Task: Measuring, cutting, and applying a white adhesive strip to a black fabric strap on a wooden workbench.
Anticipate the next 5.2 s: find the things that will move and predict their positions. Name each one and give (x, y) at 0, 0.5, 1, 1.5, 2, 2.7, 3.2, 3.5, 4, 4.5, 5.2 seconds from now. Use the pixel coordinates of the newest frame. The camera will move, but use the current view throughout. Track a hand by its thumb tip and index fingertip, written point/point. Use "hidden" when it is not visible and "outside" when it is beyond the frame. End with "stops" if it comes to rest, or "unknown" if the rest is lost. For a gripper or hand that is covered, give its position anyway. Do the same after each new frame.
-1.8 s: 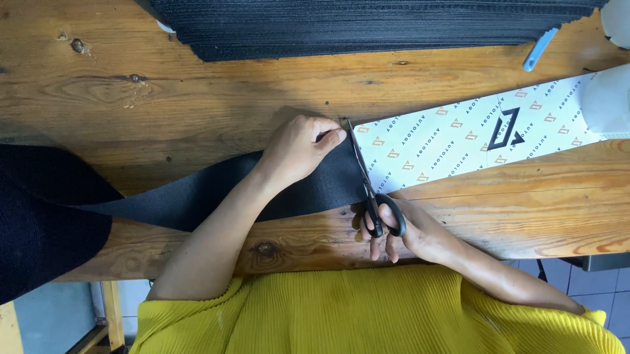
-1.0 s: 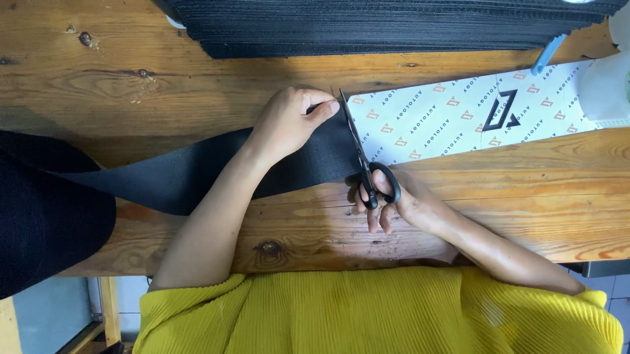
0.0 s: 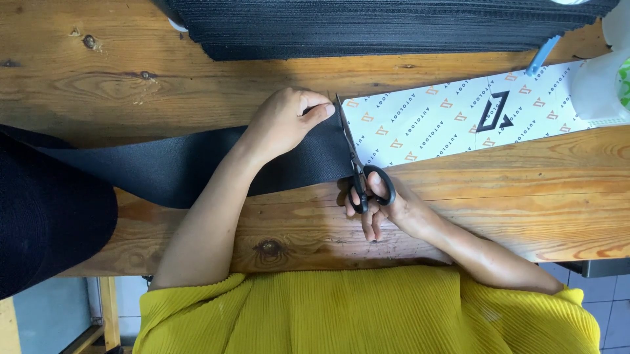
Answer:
left hand: (331, 110)/(336, 114) (332, 108)/(335, 111) stops

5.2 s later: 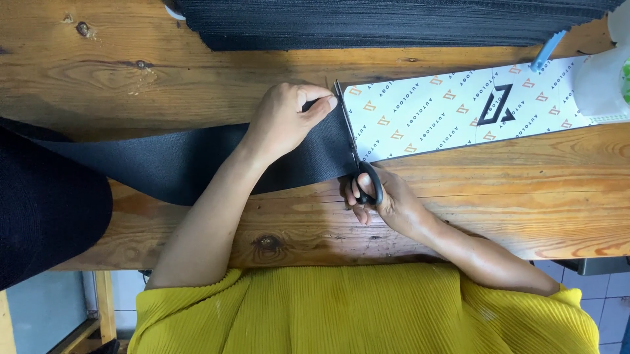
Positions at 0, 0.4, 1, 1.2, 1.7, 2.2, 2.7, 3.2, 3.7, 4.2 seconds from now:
black-handled scissors: (355, 160) (356, 157) (356, 157) (356, 157) (373, 153) (405, 136) (391, 151) (350, 206) (351, 186) (351, 189)
long black fabric strap: (185, 164) (187, 165) (185, 167) (186, 166) (173, 162) (150, 114) (135, 105) (140, 102) (144, 99) (149, 129)
left hand: (333, 101)/(336, 99) (335, 104)/(340, 103) (336, 107)/(341, 106) (338, 109)/(342, 107) (318, 97)/(321, 100) (315, 87)/(311, 85) (312, 69)/(307, 66) (313, 85)/(300, 64) (324, 124)/(308, 97) (310, 90)/(309, 64)
right hand: (360, 173)/(353, 196) (361, 171)/(353, 194) (359, 171)/(354, 193) (359, 171)/(354, 193) (370, 182)/(364, 197) (394, 176)/(388, 178) (392, 191)/(382, 181) (372, 210)/(374, 190) (379, 193)/(382, 167) (373, 201)/(376, 168)

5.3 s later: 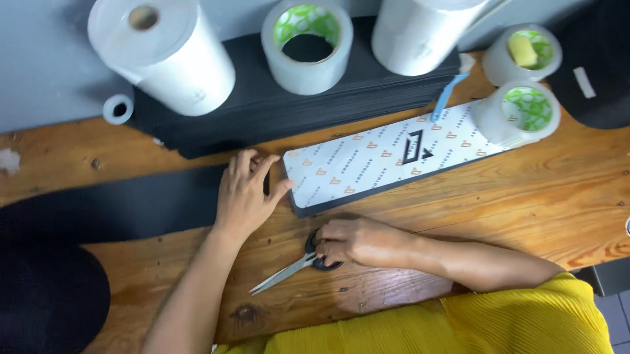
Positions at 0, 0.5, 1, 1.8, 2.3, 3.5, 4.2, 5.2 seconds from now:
black-handled scissors: (305, 261) (288, 263) stops
long black fabric strap: (133, 206) (131, 203) (108, 214) stops
white printed strip stacked with black fabric pieces: (414, 148) (415, 145) (397, 160) (385, 156) (385, 156) (382, 172) stops
clear tape roll with green core: (516, 113) (516, 113) (516, 113) (516, 113) (485, 124) (528, 134) (516, 133) (516, 133)
clear tape roll with yellow sponge: (523, 55) (523, 55) (523, 55) (523, 55) (523, 55) (523, 55) (520, 52) (483, 73)
large black roll with white label: (596, 74) (596, 74) (596, 74) (596, 74) (596, 74) (596, 74) (596, 74) (627, 79)
left hand: (291, 181)/(275, 159) (286, 184)/(282, 155) (268, 188)/(269, 163) (277, 173)/(266, 166) (273, 175)/(266, 166) (258, 171)/(253, 161) (256, 172)/(252, 163) (258, 172)/(254, 166)
right hand: (320, 264)/(323, 252) (345, 178)/(346, 144) (331, 202)/(331, 162) (355, 162)/(365, 123) (454, 133)/(483, 95) (523, 102)/(548, 87) (525, 79)/(530, 63) (586, 52)/outside

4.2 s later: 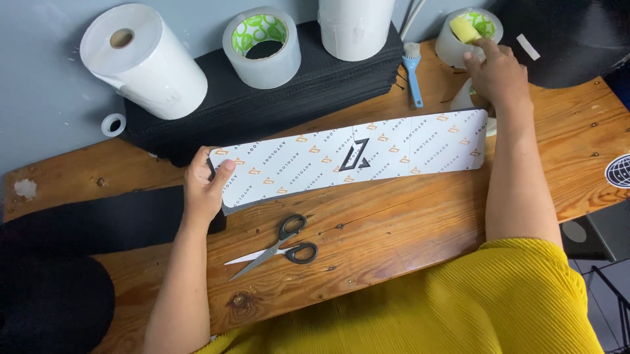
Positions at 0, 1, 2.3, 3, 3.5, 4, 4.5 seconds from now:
long black fabric strap: (98, 226) (98, 226) (98, 226) (74, 229) (92, 211) stops
white printed strip stacked with black fabric pieces: (354, 155) (353, 157) (361, 163) (371, 149) (356, 161) (365, 142) (366, 140)
clear tape roll with yellow sponge: (468, 36) (426, 54) stops
large black roll with white label: (569, 37) (566, 41) (504, 60) stops
left hand: (230, 162)/(229, 157) (232, 162)/(231, 160) (239, 163)/(233, 157) (200, 196)/(169, 159) (221, 181)/(206, 160) (242, 213)/(232, 212) (281, 255)/(279, 219)
right hand: (470, 55)/(474, 42) (515, 22)/outside (361, 149)/(363, 120) (359, 139)/(365, 134) (344, 157)/(352, 158) (363, 135)/(369, 135) (363, 132)/(370, 133)

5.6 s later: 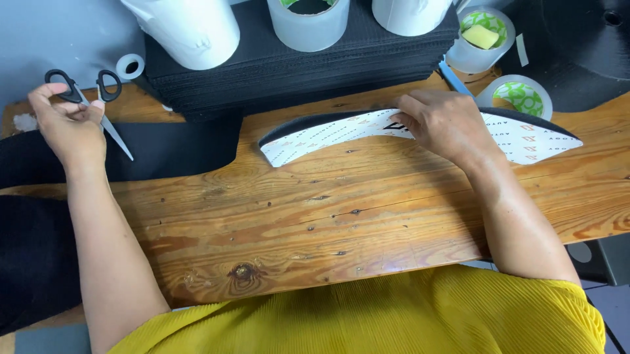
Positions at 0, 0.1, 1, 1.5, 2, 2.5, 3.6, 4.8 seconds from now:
black-handled scissors: (93, 110) (99, 110) (161, 140) stops
white printed strip stacked with black fabric pieces: (399, 123) (399, 124) (392, 133) (372, 157) (342, 164) (330, 150) (327, 145) (322, 143)
left hand: (100, 103)/(65, 89) (105, 102)/(70, 87) (144, 138)/(117, 117) (253, 181)/(256, 169) (210, 185)/(210, 177) (202, 171)/(200, 166) (203, 173)/(199, 164) (196, 174)/(192, 166)
right hand: (396, 109)/(411, 114) (396, 110)/(406, 112) (386, 122)/(400, 119) (366, 151)/(377, 153) (417, 156)/(425, 145) (447, 128)/(459, 111) (442, 117)/(455, 115) (437, 115)/(431, 107)

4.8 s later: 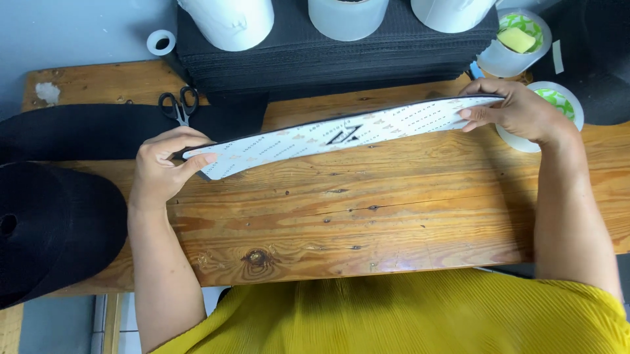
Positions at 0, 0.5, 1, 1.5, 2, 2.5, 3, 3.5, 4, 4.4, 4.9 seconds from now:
left hand: (217, 155)/(214, 146) (218, 155)/(214, 146) (215, 159)/(214, 148) (207, 159)/(192, 175) (218, 168)/(207, 169) (220, 166)/(209, 170) (219, 160)/(213, 142) (217, 158)/(207, 157) (216, 158)/(193, 172) (211, 156)/(185, 173) (206, 159)/(190, 169)
right hand: (462, 115)/(457, 106) (459, 116)/(462, 108) (462, 117)/(461, 108) (457, 126)/(454, 116) (459, 134)/(457, 119) (453, 121)/(450, 118) (459, 122)/(457, 126) (463, 129)/(459, 136) (459, 126)/(458, 134) (457, 127)/(458, 135) (458, 133)/(457, 129)

